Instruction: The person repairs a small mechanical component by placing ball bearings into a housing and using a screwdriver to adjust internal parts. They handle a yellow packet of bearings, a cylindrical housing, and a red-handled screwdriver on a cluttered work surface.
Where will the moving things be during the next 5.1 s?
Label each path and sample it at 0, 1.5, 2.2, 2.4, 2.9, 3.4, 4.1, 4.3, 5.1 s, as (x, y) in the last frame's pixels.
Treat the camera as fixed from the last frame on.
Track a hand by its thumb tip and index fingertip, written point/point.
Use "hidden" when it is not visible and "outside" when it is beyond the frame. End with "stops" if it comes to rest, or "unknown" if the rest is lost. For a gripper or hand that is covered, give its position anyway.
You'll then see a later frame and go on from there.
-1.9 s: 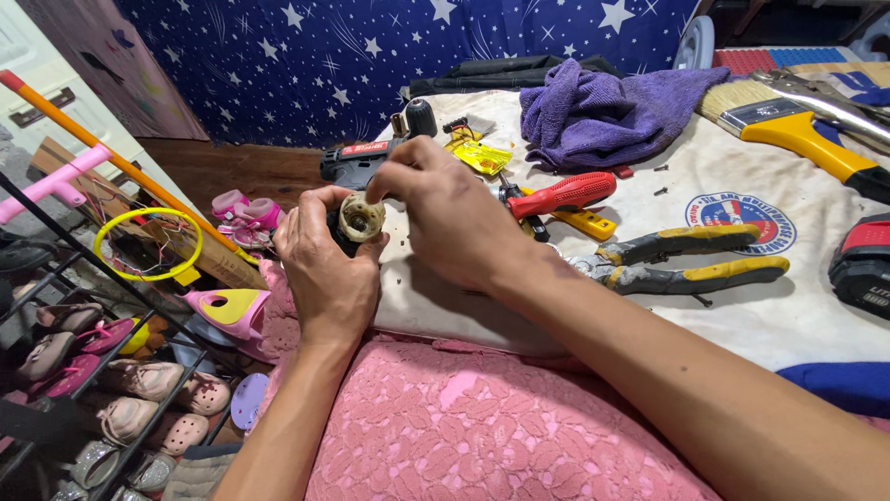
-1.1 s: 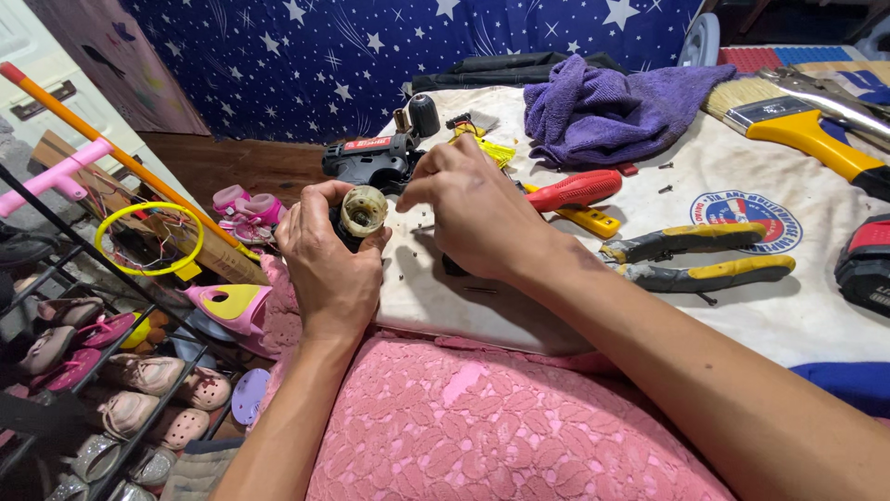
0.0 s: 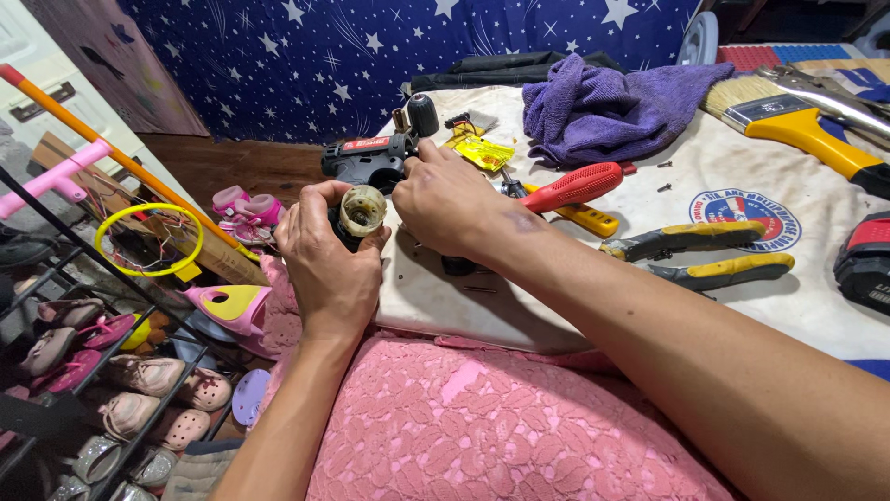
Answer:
left hand: (387, 230)/(346, 195) (406, 228)/(356, 193) (408, 234)/(349, 200) (405, 232)/(349, 202) (367, 218)/(346, 198) (370, 229)/(344, 200) (374, 223)/(344, 200) (380, 225)/(345, 200) (380, 230)/(353, 192)
right hand: (410, 209)/(420, 206) (399, 201)/(395, 193) (378, 199)/(389, 191) (376, 211)/(384, 203) (371, 220)/(361, 224) (389, 229)/(362, 228) (396, 246)/(366, 222) (391, 229)/(366, 202) (386, 193)/(363, 190)

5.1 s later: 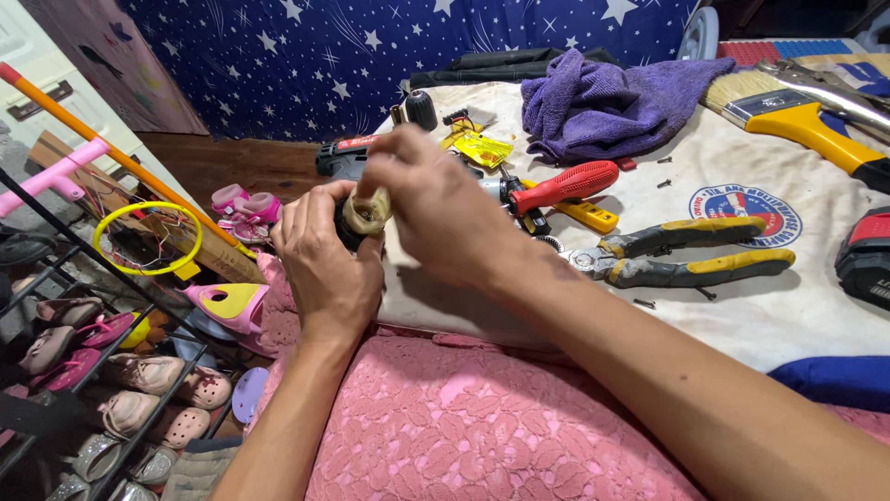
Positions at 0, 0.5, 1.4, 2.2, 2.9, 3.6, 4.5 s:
left hand: (378, 227)/(351, 188) (389, 224)/(336, 198) (385, 226)/(338, 191) (394, 222)/(355, 193) (391, 228)/(354, 193) (391, 224)/(355, 192) (392, 226)/(362, 192)
right hand: (385, 189)/(361, 185) (402, 233)/(409, 225) (412, 254)/(428, 239) (375, 217)/(382, 204) (406, 222)/(382, 213) (415, 212)/(383, 205) (399, 247)/(378, 223)

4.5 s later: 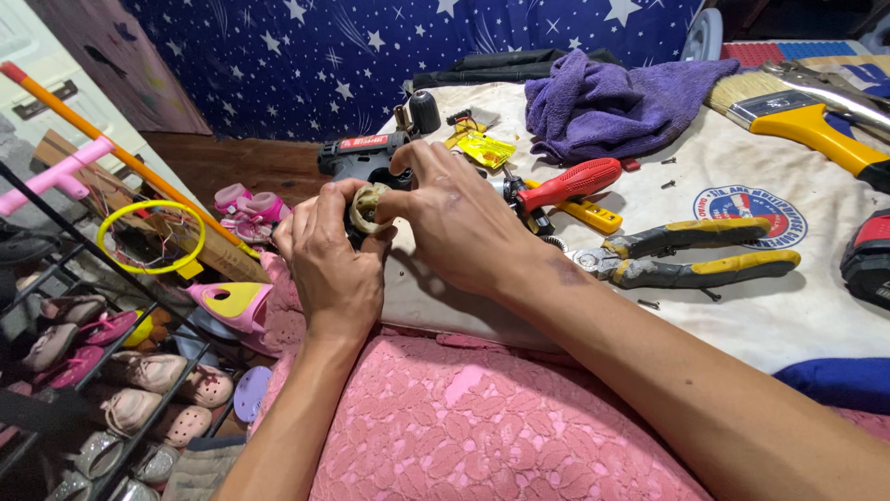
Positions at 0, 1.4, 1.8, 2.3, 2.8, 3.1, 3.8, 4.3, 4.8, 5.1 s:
left hand: (394, 224)/(364, 189) (378, 223)/(346, 187) (370, 229)/(347, 189) (377, 230)/(348, 189) (393, 225)/(357, 191) (380, 224)/(362, 183) (375, 227)/(357, 188) (386, 225)/(364, 188) stops
right hand: (401, 245)/(381, 220) (401, 235)/(400, 219) (409, 271)/(400, 264) (404, 281)/(420, 260) (407, 205)/(423, 197) (407, 195)/(423, 186) (401, 196)/(414, 189) stops

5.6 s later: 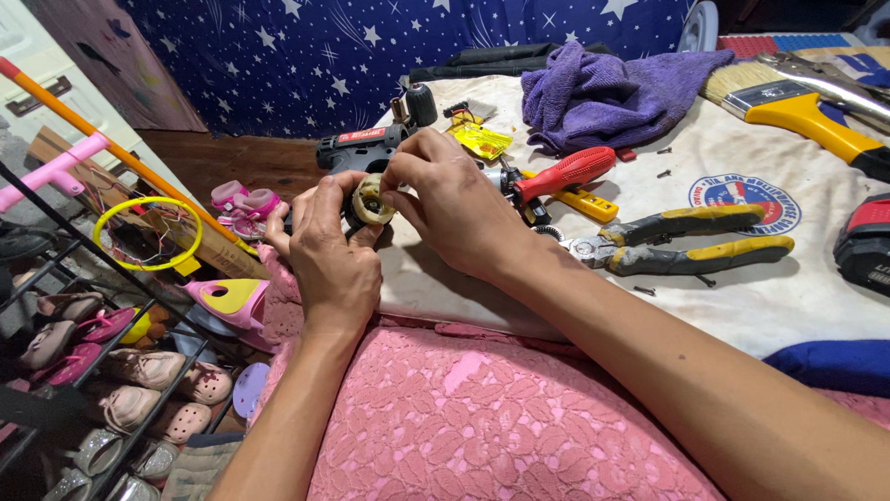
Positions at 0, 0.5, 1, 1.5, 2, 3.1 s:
right hand: (386, 198)/(392, 184) (411, 224)/(378, 198) (408, 239)/(390, 194) (402, 233)/(377, 205) (404, 243)/(378, 203) (420, 158)/(432, 153)

